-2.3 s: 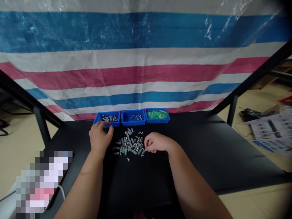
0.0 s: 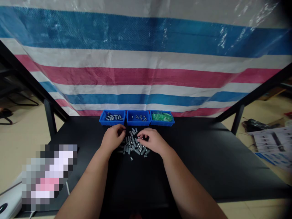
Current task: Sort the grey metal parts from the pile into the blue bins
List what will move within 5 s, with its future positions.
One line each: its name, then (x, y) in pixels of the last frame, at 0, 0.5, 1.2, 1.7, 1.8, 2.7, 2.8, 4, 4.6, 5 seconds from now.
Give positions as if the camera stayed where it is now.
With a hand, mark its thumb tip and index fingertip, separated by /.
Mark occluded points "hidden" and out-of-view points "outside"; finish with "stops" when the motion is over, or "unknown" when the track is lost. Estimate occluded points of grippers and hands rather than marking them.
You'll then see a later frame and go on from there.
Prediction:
right hand: (138, 140)/(137, 138) (132, 159)/(130, 160) (147, 141)/(144, 138) (147, 130)/(148, 125) (147, 130)/(148, 125) (148, 125)/(147, 125) (147, 128)/(146, 128) (145, 142)/(143, 143) (143, 138)/(142, 136) (145, 136)/(142, 135)

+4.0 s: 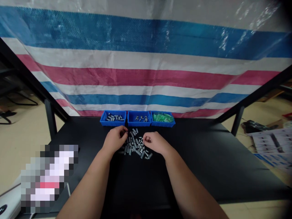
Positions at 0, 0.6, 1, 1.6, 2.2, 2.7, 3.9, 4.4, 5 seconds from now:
left hand: (127, 133)/(128, 131) (127, 133)/(128, 131) (127, 133)/(128, 131) (127, 134)/(128, 132) (127, 133)/(128, 131) (123, 140)/(126, 136) (118, 125)/(116, 123) (126, 137)/(127, 133) (126, 143)/(129, 141)
right hand: (146, 143)/(144, 144) (144, 139)/(143, 137) (146, 137)/(144, 136) (149, 151)/(147, 148) (148, 148)/(149, 147) (147, 133)/(146, 132) (147, 139)/(145, 138) stops

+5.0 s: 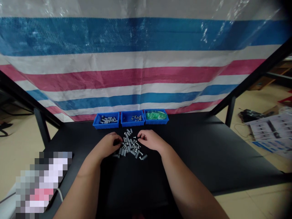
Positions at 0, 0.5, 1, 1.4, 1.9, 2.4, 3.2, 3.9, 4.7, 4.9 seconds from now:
left hand: (120, 144)/(123, 142) (110, 123)/(107, 124) (120, 134)/(121, 131) (123, 141)/(125, 138) (112, 126)/(113, 121) (123, 137)/(129, 135) (112, 123)/(112, 122) (118, 127)/(118, 122) (125, 134)/(129, 131) (128, 137)/(131, 135)
right hand: (139, 140)/(138, 138) (139, 140)/(138, 138) (139, 140)/(138, 139) (139, 141)/(138, 139) (139, 141)/(138, 139) (137, 139)/(134, 137) (138, 139)/(135, 137) (138, 140)/(136, 138) (141, 138)/(137, 137) (139, 131)/(139, 128)

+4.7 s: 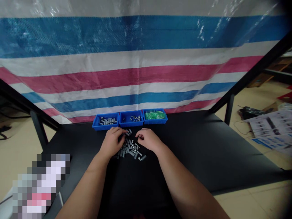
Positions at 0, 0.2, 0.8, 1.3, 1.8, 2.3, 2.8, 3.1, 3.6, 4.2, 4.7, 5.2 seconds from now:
small silver screw: hidden hidden hidden hidden hidden (127, 132) (128, 139) (133, 125) hidden hidden hidden hidden
left hand: (123, 135)/(127, 132) (126, 138)/(130, 135) (125, 138)/(130, 135) (122, 137)/(125, 136) (117, 135)/(121, 131) (124, 134)/(126, 132) (126, 139)/(127, 138) (116, 136)/(118, 133) (115, 140)/(119, 138) (115, 138)/(118, 136) stops
right hand: (140, 139)/(136, 138) (138, 131)/(137, 129) (141, 139)/(137, 138) (131, 137)/(127, 133) (133, 131)/(132, 130) (130, 135)/(128, 131) (129, 141)/(129, 140) (134, 129)/(134, 127) (141, 142)/(136, 141) (141, 136)/(137, 135) (121, 141)/(117, 140) (122, 141)/(120, 143)

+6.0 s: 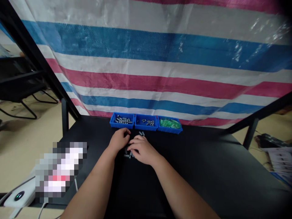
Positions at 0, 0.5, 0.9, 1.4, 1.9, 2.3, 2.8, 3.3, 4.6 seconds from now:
left hand: (127, 136)/(130, 134) (127, 136)/(130, 134) (126, 135)/(129, 133) (121, 144)/(121, 141) (120, 145)/(121, 142) (117, 139)/(120, 139) (117, 135)/(119, 136) (118, 136)/(120, 136) (120, 136)/(120, 136)
right hand: (132, 148)/(128, 150) (135, 147)/(127, 148) (141, 137)/(138, 129) (150, 136)/(146, 130) (149, 137)/(145, 137) (146, 133)/(144, 126) (121, 160)/(117, 156) (138, 142)/(139, 145) (153, 132)/(155, 128)

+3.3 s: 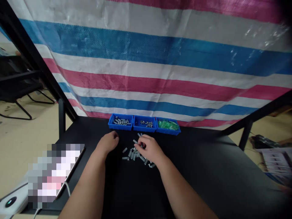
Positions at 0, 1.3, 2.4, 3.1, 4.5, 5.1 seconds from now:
right hand: (137, 144)/(138, 146) (152, 134)/(154, 129) (152, 139)/(151, 135) (151, 154)/(149, 154) (151, 156)/(151, 158) (148, 147)/(147, 146)

